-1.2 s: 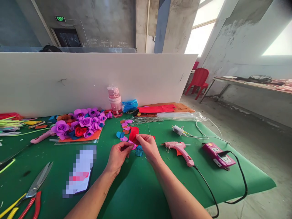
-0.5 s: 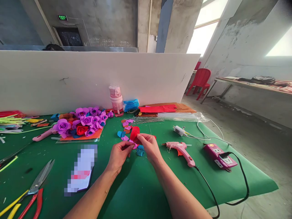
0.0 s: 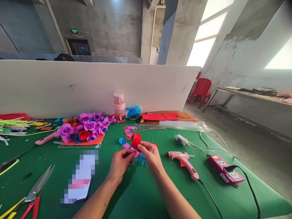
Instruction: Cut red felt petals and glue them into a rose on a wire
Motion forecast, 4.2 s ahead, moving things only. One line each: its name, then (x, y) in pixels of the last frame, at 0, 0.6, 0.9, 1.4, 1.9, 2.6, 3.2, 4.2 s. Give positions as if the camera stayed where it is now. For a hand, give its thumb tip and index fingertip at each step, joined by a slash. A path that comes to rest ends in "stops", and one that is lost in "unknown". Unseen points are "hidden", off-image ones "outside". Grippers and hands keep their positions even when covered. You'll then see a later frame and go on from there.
red felt petal: (136, 141) (133, 141) (131, 142) (131, 141) (129, 144) (130, 144) (129, 144) (128, 142)
left hand: (137, 153)/(136, 154) (135, 151)/(135, 151) (136, 151)/(136, 152) (128, 146)/(128, 146) (129, 147)/(129, 148) (130, 148)/(129, 148) (130, 148)/(129, 148) (133, 150)/(133, 150)
right hand: (138, 145)/(133, 146) (133, 150)/(133, 145) (132, 150)/(132, 151) (133, 150)/(133, 150) (132, 152)/(132, 150) (132, 152)/(133, 151) (130, 151)/(132, 152) (131, 149)/(133, 148)

